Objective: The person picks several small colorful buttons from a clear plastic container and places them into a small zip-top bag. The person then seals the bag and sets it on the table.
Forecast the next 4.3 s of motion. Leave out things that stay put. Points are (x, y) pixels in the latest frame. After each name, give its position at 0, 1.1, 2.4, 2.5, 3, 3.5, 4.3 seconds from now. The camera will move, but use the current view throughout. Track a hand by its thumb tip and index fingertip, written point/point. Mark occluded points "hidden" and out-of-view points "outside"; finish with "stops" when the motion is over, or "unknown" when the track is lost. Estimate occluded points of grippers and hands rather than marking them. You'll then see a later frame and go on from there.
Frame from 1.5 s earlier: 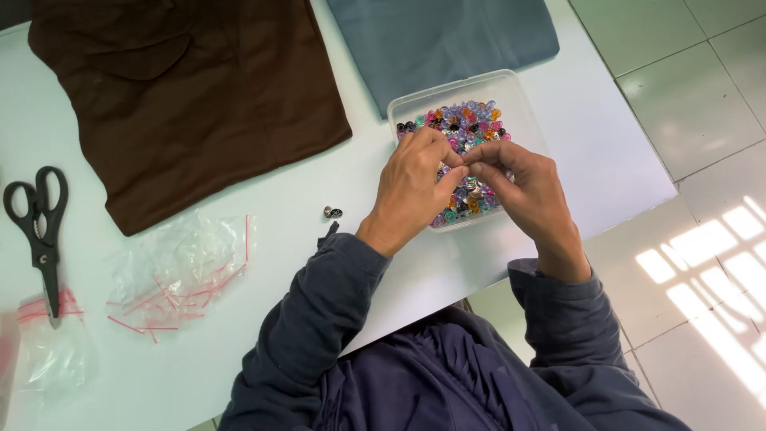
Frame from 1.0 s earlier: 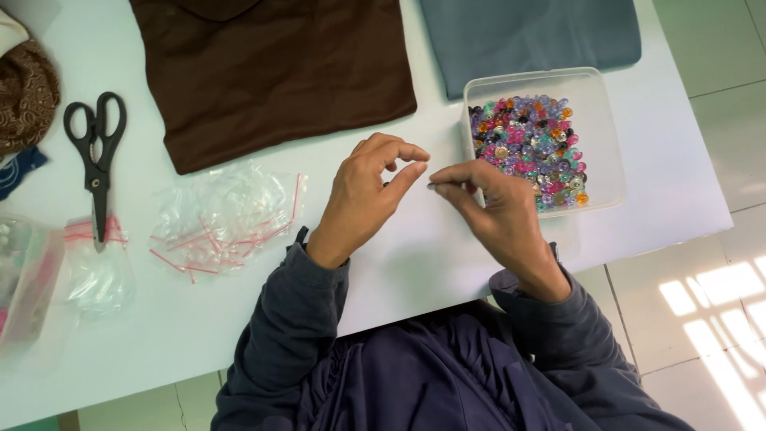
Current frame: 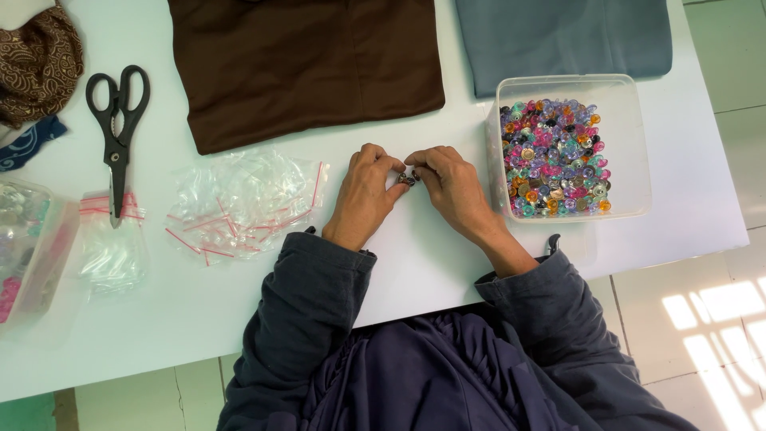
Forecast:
left hand: (403, 187)/(399, 171) (556, 173)/(558, 172) (402, 174)/(406, 172) (401, 183)/(398, 168) (400, 189)/(394, 176) (464, 175)/(458, 158) (584, 195)/(579, 181)
right hand: (421, 168)/(411, 165) (582, 194)/(582, 181) (422, 162)/(417, 161) (418, 159)/(412, 159) (414, 164)/(406, 163) (483, 188)/(476, 178) (606, 191)/(602, 185)

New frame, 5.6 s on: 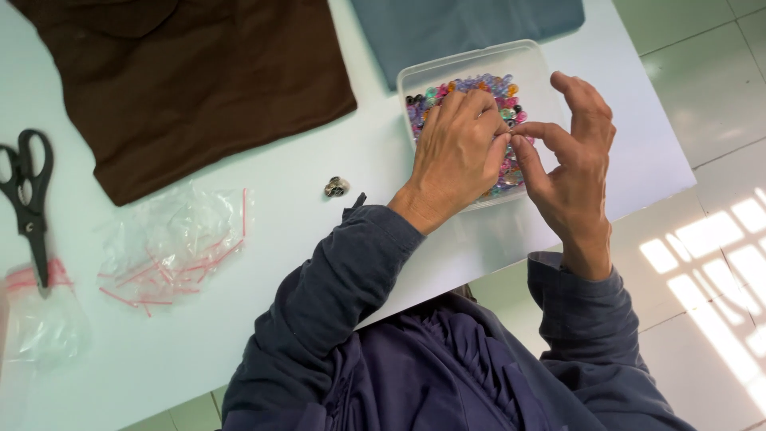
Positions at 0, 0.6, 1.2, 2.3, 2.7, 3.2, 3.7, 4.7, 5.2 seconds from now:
small metallic button: (510, 133) (332, 204) (328, 190) hidden hidden hidden hidden hidden hidden
small metallic button: hidden hidden hidden hidden hidden hidden hidden (427, 161) (346, 195)
left hand: (500, 134)/(495, 136) (324, 212)/(326, 199) (338, 216)/(326, 181) (462, 158)/(454, 157) (459, 163)/(448, 161) (460, 156)/(450, 157) (465, 139)/(467, 140) (416, 169)/(427, 156) (325, 210)/(325, 184)
right hand: (517, 135)/(515, 134) (343, 202)/(343, 199) (358, 204)/(355, 196) (522, 142)/(507, 152) (480, 153)/(475, 130) (518, 133)/(501, 133) (498, 140)/(494, 136) (430, 163)/(430, 150) (356, 188)/(352, 187)

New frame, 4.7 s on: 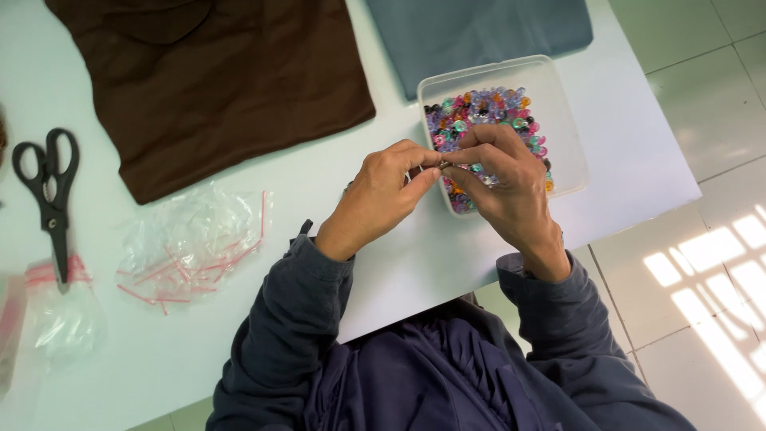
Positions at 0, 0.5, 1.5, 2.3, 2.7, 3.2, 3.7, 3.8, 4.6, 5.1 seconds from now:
small metallic button: (444, 164) (361, 197) hidden hidden hidden hidden hidden hidden hidden hidden
small metallic button: hidden hidden hidden hidden hidden (501, 115) (433, 145) (379, 177) (358, 198) (358, 197)
left hand: (434, 172)/(444, 160) (341, 211)/(342, 186) (458, 154)/(472, 142) (478, 140)/(479, 135) (496, 133)/(492, 128) (496, 114)/(490, 121) (426, 145)/(425, 153) (362, 166)/(366, 160) (334, 215)/(329, 206) (337, 214)/(329, 208)
right hand: (447, 166)/(448, 153) (371, 191)/(367, 189) (504, 135)/(493, 132) (496, 139)/(496, 127) (497, 130)/(489, 133) (501, 122)/(505, 117) (435, 150)/(440, 152) (386, 173)/(386, 169) (370, 191)/(368, 192) (370, 192)/(369, 192)

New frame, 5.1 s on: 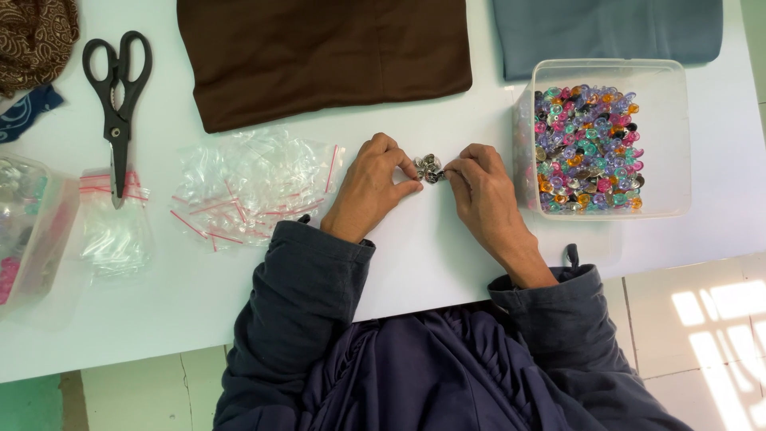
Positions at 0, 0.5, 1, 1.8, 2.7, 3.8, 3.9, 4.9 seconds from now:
left hand: (416, 187)/(409, 179) (417, 186)/(409, 177) (416, 187)/(410, 173) (534, 203)/(538, 173) (560, 147)/(571, 121) (594, 114)/(645, 101) (598, 113)/(643, 105) (535, 155)/(563, 130)
right hand: (453, 171)/(451, 170) (452, 171)/(452, 170) (453, 171)/(452, 166) (563, 199)/(563, 187) (598, 141)/(600, 128) (593, 162)/(594, 154) (585, 170)/(585, 158) (531, 159)/(537, 135)

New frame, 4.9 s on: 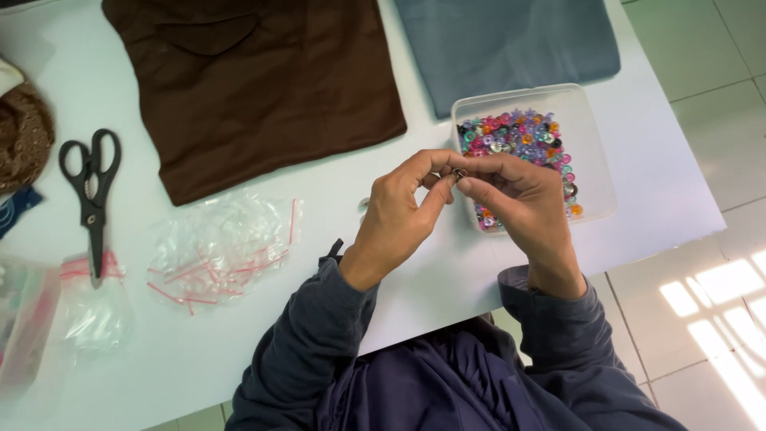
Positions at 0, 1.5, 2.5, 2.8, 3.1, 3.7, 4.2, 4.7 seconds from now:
small clear zip-top bag: hidden hidden hidden hidden (190, 287) (309, 203) (361, 200) (352, 205)
small metallic button: (457, 174) (382, 208) hidden hidden hidden hidden hidden hidden
left hand: (451, 181)/(467, 158) (384, 228)/(370, 196) (159, 294)/(151, 269) (172, 293)/(162, 269) (153, 285)/(124, 262) (316, 208)/(303, 209) (366, 201)/(355, 199) (373, 217)/(369, 173)
right hand: (453, 185)/(454, 164) (388, 200)/(389, 198) (201, 275)/(181, 259) (199, 264)/(196, 256) (180, 263)/(182, 263) (328, 200)/(319, 185) (373, 193)/(368, 198) (369, 208)/(363, 217)

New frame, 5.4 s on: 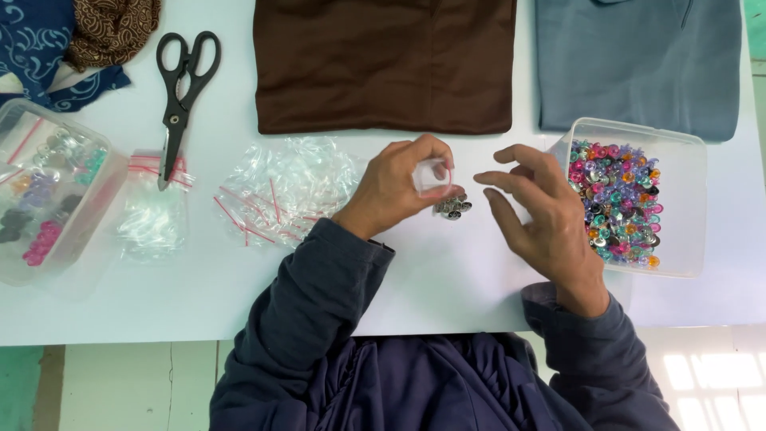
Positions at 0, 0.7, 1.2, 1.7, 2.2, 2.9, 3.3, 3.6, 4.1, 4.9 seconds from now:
small clear zip-top bag: (432, 177) (428, 177) (429, 178) (430, 174) (440, 185) (433, 175) (445, 187) (438, 184) (437, 184) (446, 189)
left hand: (459, 198)/(451, 170) (451, 195)/(443, 169) (457, 197)/(448, 169) (459, 192)/(448, 165) (466, 204)/(456, 177) (463, 189)/(451, 166) (471, 203)/(459, 181) (474, 198)/(463, 171) (474, 197)/(462, 172) (477, 204)/(465, 180)
right hand: (485, 196)/(475, 183) (451, 214)/(449, 206) (473, 171)/(469, 160) (447, 194)/(452, 195) (453, 182)/(450, 170) (465, 195)/(466, 189) (467, 175)/(465, 169) (484, 178)/(479, 169) (471, 194)/(467, 186) (468, 178)/(468, 170)

